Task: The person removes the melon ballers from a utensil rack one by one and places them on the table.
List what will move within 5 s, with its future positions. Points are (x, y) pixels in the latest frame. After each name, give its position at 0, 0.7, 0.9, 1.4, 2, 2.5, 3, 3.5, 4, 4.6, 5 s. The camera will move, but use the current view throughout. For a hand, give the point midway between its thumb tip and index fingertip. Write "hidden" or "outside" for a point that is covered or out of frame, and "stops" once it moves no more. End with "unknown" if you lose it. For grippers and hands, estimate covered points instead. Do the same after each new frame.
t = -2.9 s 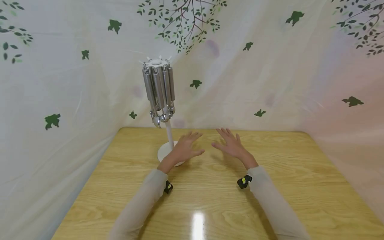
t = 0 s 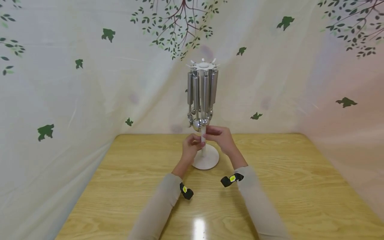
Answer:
white utensil rack: (204, 119) (228, 118) (230, 119) stops
large steel scoop: (190, 98) (218, 96) (221, 97) (224, 100) stops
large steel melon baller: (197, 102) (226, 99) (229, 100) (232, 103) stops
small steel melon baller: (206, 101) (236, 98) (239, 99) (242, 101) stops
left hand: (203, 141) (224, 142) (227, 141) (229, 140) (230, 140) (205, 107) (216, 93) (222, 92) (224, 91) stops
right hand: (204, 131) (226, 131) (229, 131) stops

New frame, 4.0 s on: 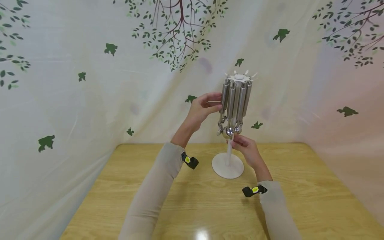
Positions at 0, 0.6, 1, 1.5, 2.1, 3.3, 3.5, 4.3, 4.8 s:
large steel scoop: (223, 109) (223, 109) (223, 109) (223, 109) (219, 104) (170, 145) (163, 150) (142, 162) (143, 165)
left hand: (222, 100) (224, 100) (224, 100) (224, 100) (219, 95) (171, 136) (164, 140) (145, 149) (145, 154)

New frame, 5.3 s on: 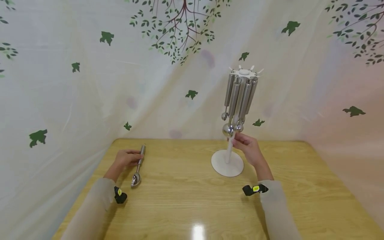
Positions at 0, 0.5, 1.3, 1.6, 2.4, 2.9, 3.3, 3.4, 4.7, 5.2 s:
left hand: (143, 154) (143, 155) (143, 156) (142, 156) (142, 156) (143, 141) (173, 120) (179, 117) (232, 100) (233, 101)

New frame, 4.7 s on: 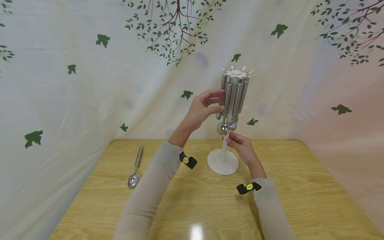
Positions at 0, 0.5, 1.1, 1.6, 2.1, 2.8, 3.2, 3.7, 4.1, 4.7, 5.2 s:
large steel melon baller: (226, 108) (226, 108) (226, 107) (225, 106) (219, 105) (186, 124) (169, 136) (158, 147) (151, 154) (147, 160) (147, 162)
left hand: (225, 100) (226, 100) (226, 100) (225, 98) (218, 97) (186, 116) (169, 128) (158, 138) (151, 145) (150, 151) (150, 153)

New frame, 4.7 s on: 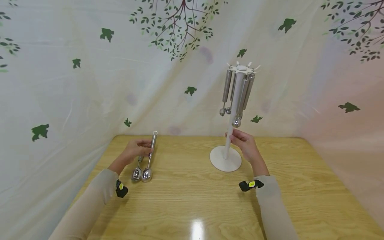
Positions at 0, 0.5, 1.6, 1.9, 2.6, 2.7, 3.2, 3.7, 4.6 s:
left hand: (153, 147) (153, 148) (154, 151) (154, 151) (156, 145) (157, 143) (181, 126) (219, 108) (236, 101)

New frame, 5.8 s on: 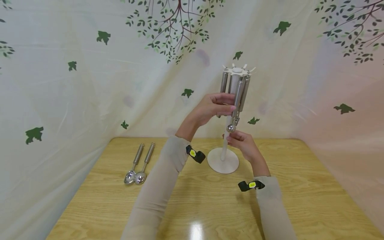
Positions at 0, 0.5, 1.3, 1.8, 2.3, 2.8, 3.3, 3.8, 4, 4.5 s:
small steel melon baller: (236, 105) (239, 106) (240, 107) (225, 121) (199, 132) (176, 140) (164, 150) (157, 155) (157, 155) (155, 159)
left hand: (235, 103) (237, 102) (238, 106) (225, 118) (200, 129) (176, 137) (165, 146) (159, 150) (158, 150) (157, 153)

